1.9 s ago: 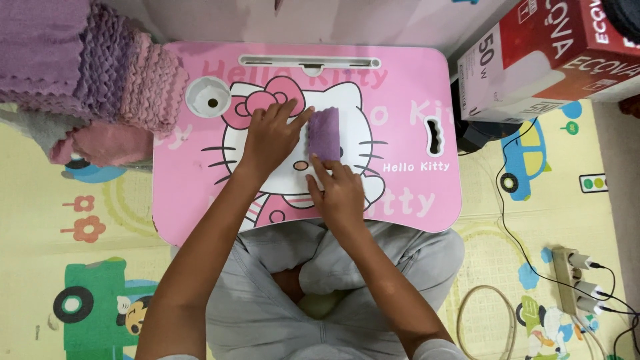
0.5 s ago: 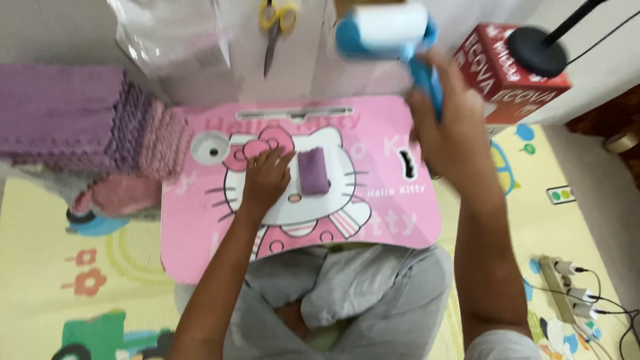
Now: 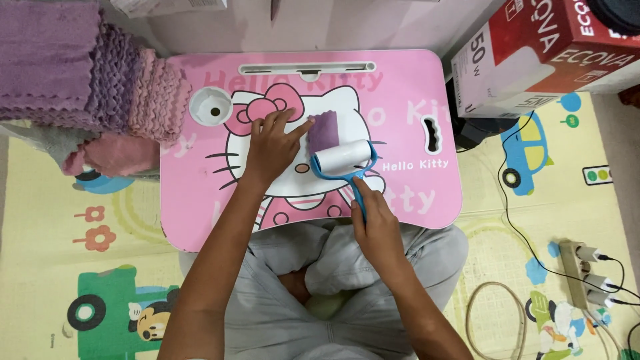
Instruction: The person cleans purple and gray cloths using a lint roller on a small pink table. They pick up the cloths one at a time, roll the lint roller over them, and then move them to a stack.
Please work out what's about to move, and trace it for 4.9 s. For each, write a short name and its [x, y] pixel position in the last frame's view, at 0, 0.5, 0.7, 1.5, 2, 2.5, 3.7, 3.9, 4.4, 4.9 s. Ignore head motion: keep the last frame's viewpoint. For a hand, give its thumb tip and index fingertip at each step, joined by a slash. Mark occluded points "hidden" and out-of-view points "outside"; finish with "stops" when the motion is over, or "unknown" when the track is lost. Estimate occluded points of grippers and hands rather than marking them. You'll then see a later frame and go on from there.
small folded purple cloth: [324, 135] [324, 135] [324, 135] [324, 135] [324, 135] [324, 135] [324, 135] [324, 135] [336, 139] [342, 144]
blue lint roller: [348, 171] [337, 141] [330, 128] [334, 135] [346, 166] [333, 128] [336, 128] [347, 159] [399, 148] [410, 134]
left hand: [294, 133]/[313, 121] [293, 133]/[304, 113] [289, 130]/[299, 111] [290, 132]/[299, 118] [290, 133]/[295, 116] [291, 132]/[294, 115] [291, 132]/[295, 115] [291, 132]/[294, 115] [320, 125]/[328, 122] [335, 136]/[343, 137]
right hand: [356, 203]/[355, 179] [341, 171]/[342, 148] [338, 157]/[337, 132] [340, 164]/[340, 140] [352, 197]/[350, 172] [339, 156]/[339, 132] [345, 156]/[344, 133] [355, 187]/[353, 164] [404, 181]/[409, 159] [414, 165]/[420, 145]

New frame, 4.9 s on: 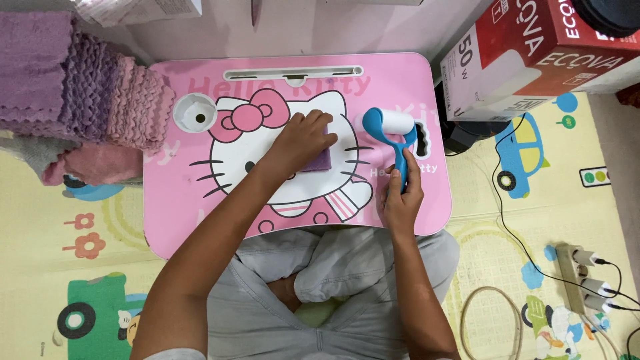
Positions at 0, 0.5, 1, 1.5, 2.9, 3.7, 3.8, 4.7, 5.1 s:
small folded purple cloth: [317, 153] [322, 138] [304, 154] stops
blue lint roller: [395, 139] [398, 138] [366, 155] [313, 171] [304, 145] [305, 142] [305, 142] [405, 51] outside
left hand: [321, 142]/[329, 142] [310, 132]/[312, 131] [270, 144]/[273, 131] [264, 140]/[264, 127] [260, 138]/[259, 124] [259, 138]/[259, 124] [260, 138]/[259, 125] [259, 139]/[257, 124] [253, 137]/[255, 122]
right hand: [399, 171]/[406, 150] [401, 172]/[409, 151] [369, 188]/[374, 164] [321, 203]/[318, 180] [314, 177]/[311, 155] [314, 172]/[310, 150] [314, 173]/[309, 150] [406, 110]/[418, 71] outside

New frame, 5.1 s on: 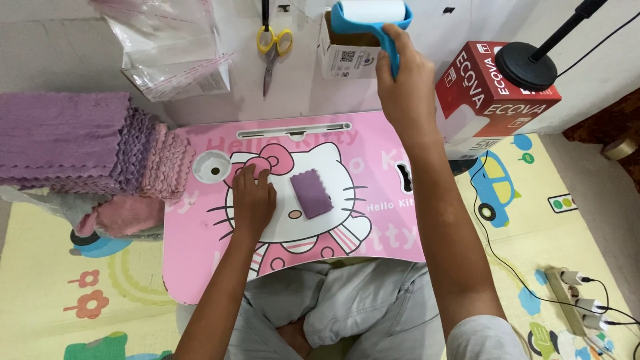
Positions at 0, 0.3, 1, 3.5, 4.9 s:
blue lint roller: [377, 25] [357, 41] [390, 73] stops
small clear plastic bag: hidden hidden hidden [139, 44] [296, 198]
left hand: [263, 183]/[266, 170] [261, 183]/[264, 171] [204, 142]/[194, 133] [74, 31]/[68, 30] [279, 188]/[281, 189]
right hand: [382, 51]/[384, 29] [373, 50]/[369, 36] [276, 88]/[267, 66] [201, 12]/[214, 16] [325, 192]/[327, 179]

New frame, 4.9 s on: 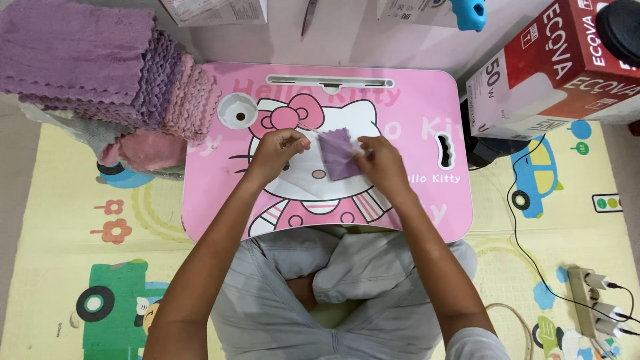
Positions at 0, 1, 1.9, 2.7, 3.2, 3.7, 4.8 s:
small folded purple cloth: [339, 154] [364, 145] [354, 130] [353, 144] [354, 152] stops
small clear plastic bag: [325, 155] [319, 157] [329, 166] [329, 166] [338, 160] [349, 160] [347, 151]
left hand: [309, 141]/[310, 143] [314, 143]/[313, 140] [330, 146]/[331, 142] [333, 142]/[334, 146] [337, 143]/[338, 138] [341, 148]/[344, 137] [327, 131]/[328, 107]
right hand: [356, 152]/[360, 139] [366, 146]/[370, 130] [349, 135]/[358, 120] [348, 141]/[352, 137] [347, 155]/[353, 129] [346, 153]/[353, 142] [355, 151]/[354, 143]

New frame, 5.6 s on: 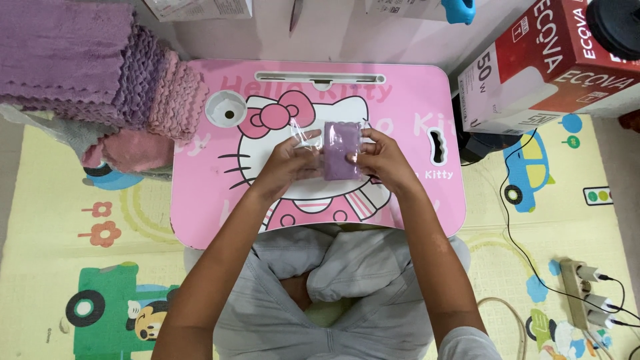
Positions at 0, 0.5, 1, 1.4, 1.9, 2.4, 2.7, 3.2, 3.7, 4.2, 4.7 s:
small folded purple cloth: [342, 151] [336, 153] [328, 156] [326, 158] [329, 159] [328, 160] [319, 145] [335, 150] [335, 158] stops
small clear plastic bag: [330, 150] [330, 152] [333, 155] [334, 157] [339, 159] [339, 159] [334, 138] [338, 138] [337, 147] [337, 147] [337, 158]
left hand: [319, 154]/[318, 135] [325, 159]/[321, 138] [334, 163]/[329, 143] [332, 155]/[330, 144] [334, 161]/[330, 149] [336, 163]/[328, 148] [326, 146]/[316, 133] [315, 145]/[308, 123] [314, 145]/[317, 139] [312, 139]/[313, 132] [300, 140]/[308, 132]
right hand: [346, 159]/[352, 138] [350, 160]/[351, 146] [343, 163]/[348, 140] [343, 161]/[347, 137] [341, 154]/[346, 131] [342, 157]/[347, 131] [385, 129]/[367, 117] [367, 140]/[359, 135] [362, 141]/[356, 133] [365, 144]/[360, 131] [367, 149]/[366, 141]

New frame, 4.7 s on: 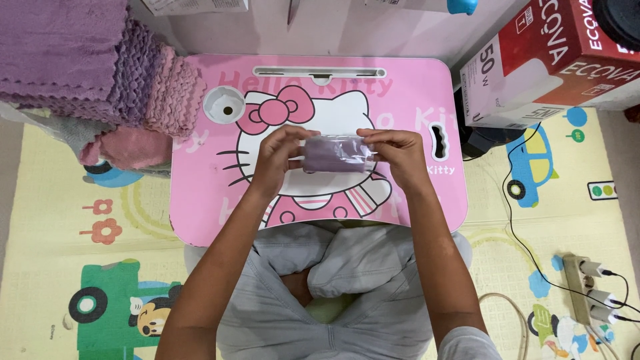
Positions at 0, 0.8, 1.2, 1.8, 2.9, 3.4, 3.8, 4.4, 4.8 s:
small folded purple cloth: [335, 155] [334, 149] [335, 140] [340, 135] [210, 160] [57, 224] [111, 202] [138, 190] [119, 193]
small clear plastic bag: [337, 154] [334, 148] [334, 140] [340, 135] [210, 159] [56, 224] [111, 202] [138, 190] [119, 193]
left hand: [299, 136]/[306, 127] [320, 155]/[308, 115] [324, 141]/[311, 113] [326, 141]/[327, 128] [179, 173]/[171, 158] [20, 247]/[10, 234] [83, 213]/[78, 203] [110, 196]/[108, 191] [80, 193]/[72, 186]
right hand: [367, 144]/[366, 137] [356, 156]/[355, 128] [352, 151]/[354, 127] [361, 141]/[361, 118] [236, 160]/[237, 143] [81, 223]/[90, 197] [134, 199]/[143, 188] [159, 189]/[165, 181] [135, 197]/[149, 186]

